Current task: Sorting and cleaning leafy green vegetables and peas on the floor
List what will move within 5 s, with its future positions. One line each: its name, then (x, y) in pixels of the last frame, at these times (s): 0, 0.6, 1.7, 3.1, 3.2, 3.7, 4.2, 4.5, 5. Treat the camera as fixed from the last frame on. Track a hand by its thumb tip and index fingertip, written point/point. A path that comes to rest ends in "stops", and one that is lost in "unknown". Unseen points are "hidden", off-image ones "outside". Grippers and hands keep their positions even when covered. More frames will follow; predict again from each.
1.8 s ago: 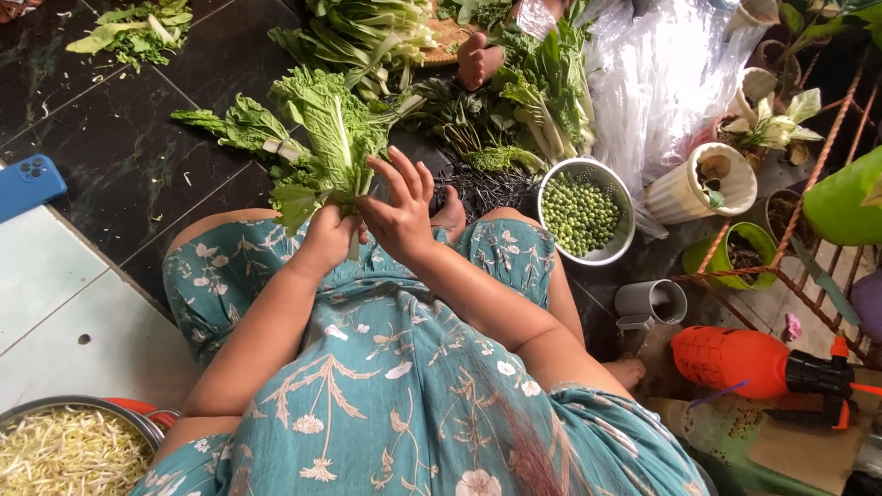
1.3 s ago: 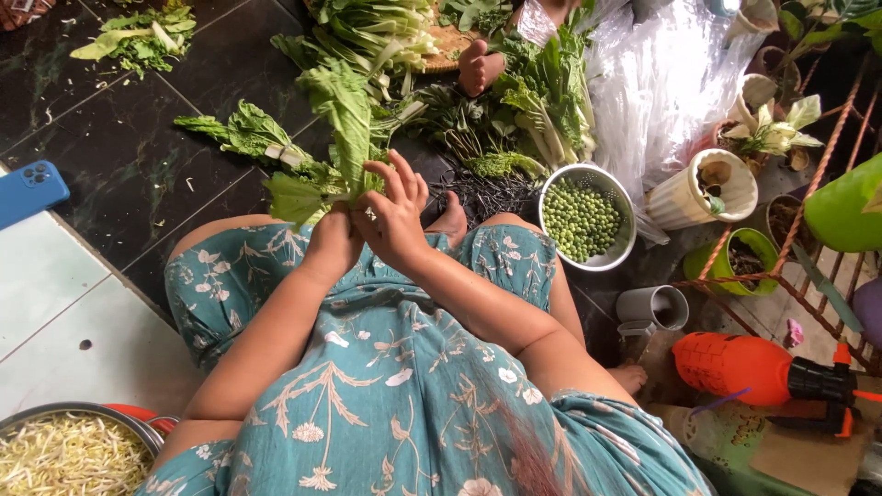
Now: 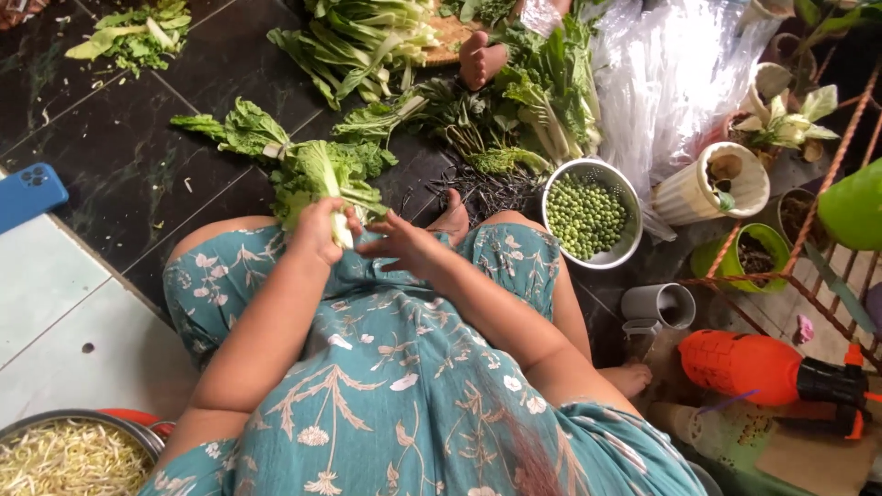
leafy mustard greens bunch: (327, 182) (376, 168) (602, 26) (557, 106) stops
white-stemmed mustard greens bunch: (321, 182) (321, 182) (321, 182) (321, 182) (321, 182) (321, 182) (326, 191) (339, 178) (332, 131)
left hand: (340, 198)/(340, 200) (381, 255)/(371, 238) (253, 219)/(240, 209) (260, 231)/(234, 219) (258, 230)/(233, 219) (264, 224)/(244, 218) (269, 229)/(249, 225) (268, 228)/(246, 224) (325, 189)/(336, 184)
right hand: (393, 208)/(370, 225) (370, 204)/(377, 193) (576, 86)/(604, 51) (478, 236)/(486, 213) (477, 234)/(485, 212) (376, 228)/(370, 207) (367, 224)/(369, 198) (364, 202)/(375, 186) (366, 204)/(377, 162)

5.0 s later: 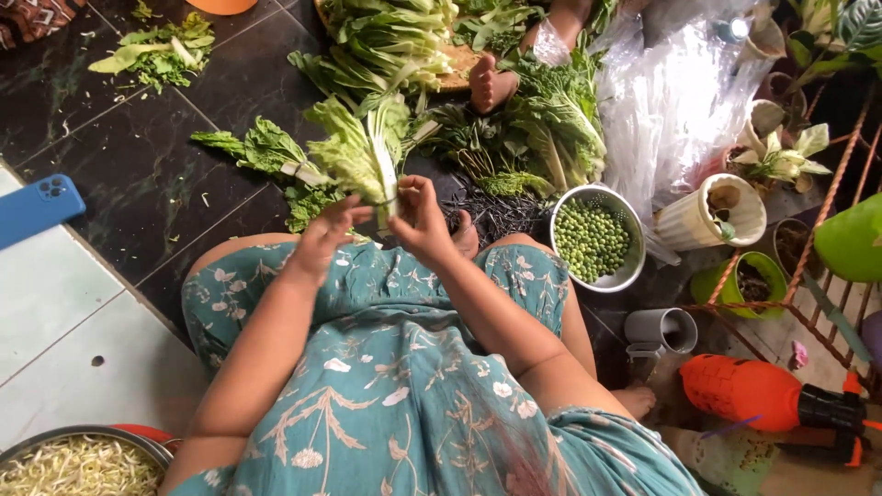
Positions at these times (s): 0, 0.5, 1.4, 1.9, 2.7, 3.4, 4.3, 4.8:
white-stemmed mustard greens bunch: (367, 154) (330, 176) (323, 174) (375, 186) (364, 189) (350, 186) (297, 200) (238, 215)
left hand: (349, 208)/(357, 203) (335, 186)/(351, 176) (338, 193)/(342, 159) (389, 206)/(381, 178) (377, 206)/(374, 200) (365, 203)/(361, 201) (321, 190)/(320, 195) (244, 198)/(260, 201)
right hand: (387, 223)/(400, 182) (398, 235)/(406, 212) (489, 196)/(503, 174) (400, 225)/(402, 216) (424, 219)/(424, 214) (392, 234)/(385, 232) (378, 275)/(385, 275) (492, 206)/(495, 196)

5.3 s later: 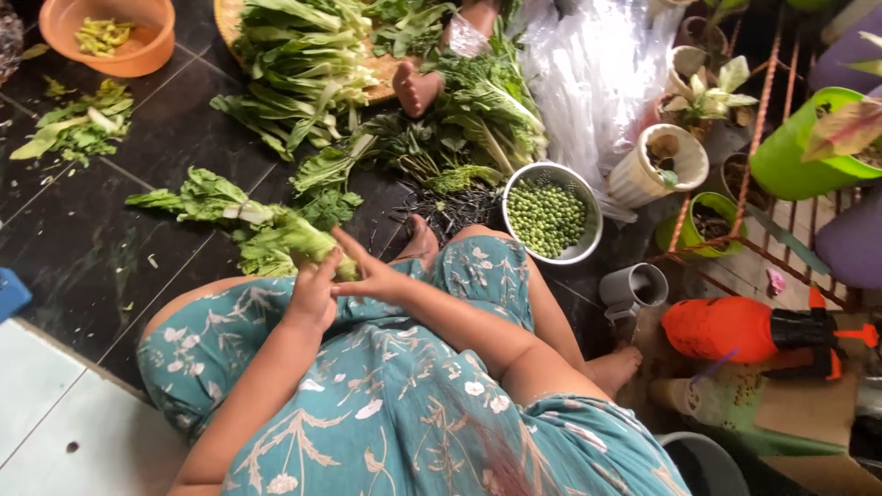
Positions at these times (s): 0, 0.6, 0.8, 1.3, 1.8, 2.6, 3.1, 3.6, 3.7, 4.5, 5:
white-stemmed mustard greens bunch: (306, 241) (449, 178) (534, 132) (489, 107) stops
broad-leaved mustard greens bunch: (266, 256) (266, 256) (266, 256) (266, 256) (266, 256) (272, 259) (275, 233) (280, 240) (274, 232) (265, 225) (267, 229)
left hand: (336, 249)/(314, 239) (237, 259)/(231, 248) (195, 268)/(199, 259) (197, 266)/(207, 256) (186, 257)/(209, 246) (186, 258)/(208, 250) (274, 260)/(284, 265) (344, 278)/(340, 269) (347, 289)/(337, 259) (287, 228)/(265, 222) (301, 237)/(275, 227)
right hand: (334, 294)/(335, 232) (438, 200)/(425, 199) (513, 140)/(512, 135) (471, 175)/(494, 137) (367, 229)/(361, 211) (323, 271)/(331, 266) (328, 239)/(336, 236) (345, 248)/(345, 246) (347, 246)/(345, 244) (336, 250)/(339, 227) (320, 243)/(328, 244)

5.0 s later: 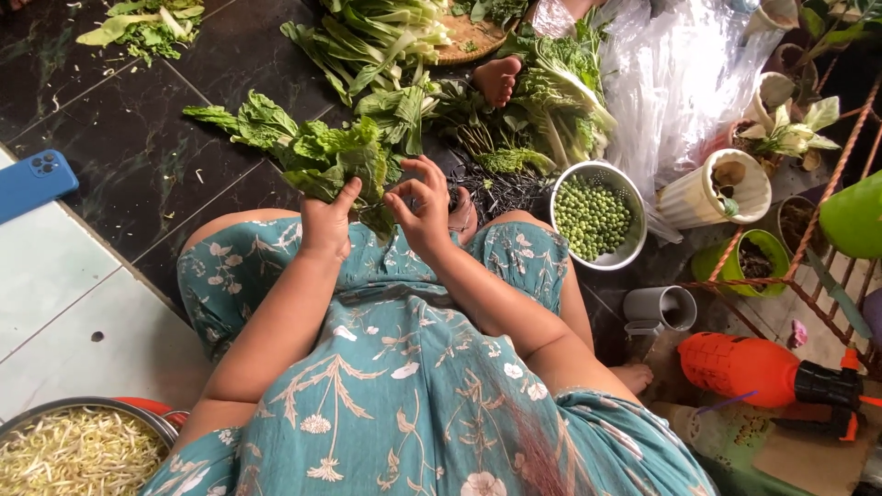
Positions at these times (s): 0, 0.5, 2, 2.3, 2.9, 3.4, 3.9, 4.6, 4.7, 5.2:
broad-leaved mustard greens bunch: (342, 168) (339, 171) (317, 171) (295, 167) (248, 166) (260, 170) (259, 178) (249, 181) (249, 185) (252, 189)
left hand: (360, 184)/(334, 169) (350, 182)/(325, 170) (324, 190)/(311, 189) (303, 169)/(296, 211) (254, 165)/(240, 170) (262, 172)/(255, 182) (265, 183)/(254, 191) (248, 181)/(254, 184) (245, 181)/(253, 188) (248, 187)/(256, 190)
right hand: (382, 195)/(389, 197) (398, 190)/(401, 198) (410, 187)/(414, 191) (435, 177)/(438, 181) (503, 167)/(510, 169) (465, 190)/(458, 193) (458, 185)/(465, 178) (456, 208)/(460, 186) (460, 205)/(461, 193) (473, 196)/(477, 192)

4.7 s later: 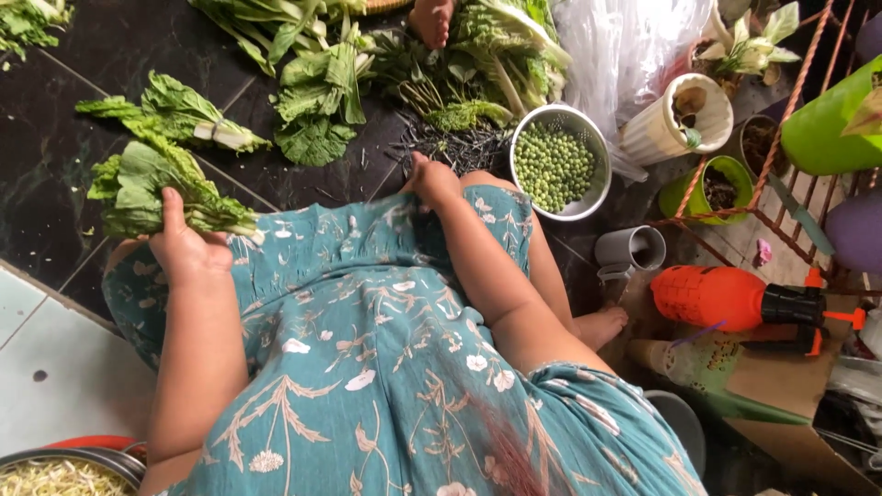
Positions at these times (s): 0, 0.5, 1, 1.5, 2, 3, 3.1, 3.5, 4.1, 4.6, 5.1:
broad-leaved mustard greens bunch: (168, 196) (174, 198) (191, 187) (191, 184) (251, 189) (315, 192) (320, 176) (405, 108) (519, 14) (512, 5) (512, 5)
left hand: (164, 189)/(177, 194) (171, 196)/(182, 195) (190, 188)/(197, 191) (192, 186)/(187, 194) (257, 191)/(243, 196) (319, 193)/(285, 205) (327, 179)/(293, 188) (277, 146)/(271, 146) (261, 161)/(256, 160) (252, 152)/(223, 136) (189, 189)/(195, 198)
right hand: (420, 173)/(419, 160) (433, 161)/(437, 156) (421, 169)/(427, 167) (451, 130)/(463, 115) (347, 199)/(353, 149) (322, 246)/(313, 219) (325, 232)/(318, 206) (398, 158)/(391, 158) (521, 88)/(543, 45) (486, 63)/(483, 62) (287, 143)/(289, 133)

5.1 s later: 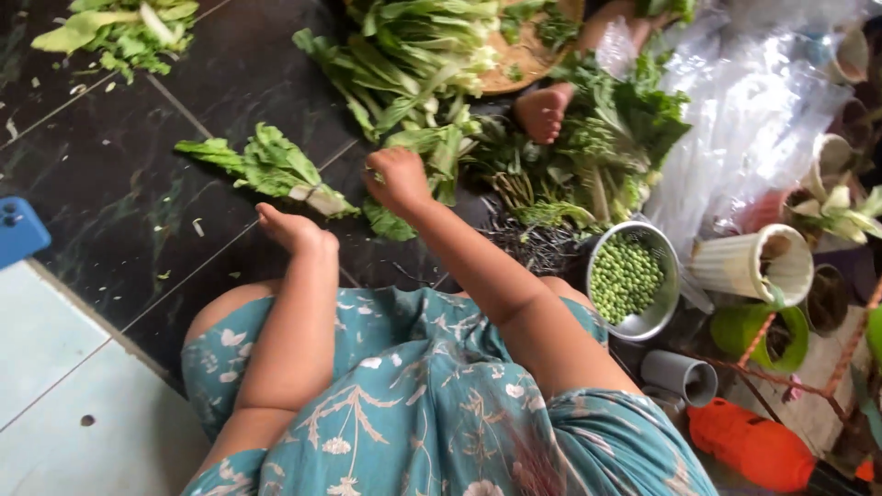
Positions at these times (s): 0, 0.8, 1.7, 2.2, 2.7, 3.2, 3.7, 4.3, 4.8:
long-leaved mustard greens bunch: (276, 168) (325, 170) (346, 156) (348, 151) (341, 148) (345, 145) (340, 140) (290, 159) (282, 162)
left hand: (262, 204)/(261, 210) (321, 168)/(340, 169) (361, 187)/(355, 180) (364, 186)/(353, 181) (361, 175)/(355, 182) (380, 173)/(367, 191) (375, 176)/(354, 171) (313, 171)/(311, 182) (303, 161)/(302, 174)
right hand: (370, 177)/(375, 168) (363, 239)/(364, 207) (377, 197)/(364, 202) (390, 195)/(394, 199) (388, 206)/(396, 210) (368, 208)/(369, 206) (373, 222)/(382, 223) (434, 273)/(439, 268) (550, 233)/(550, 231)

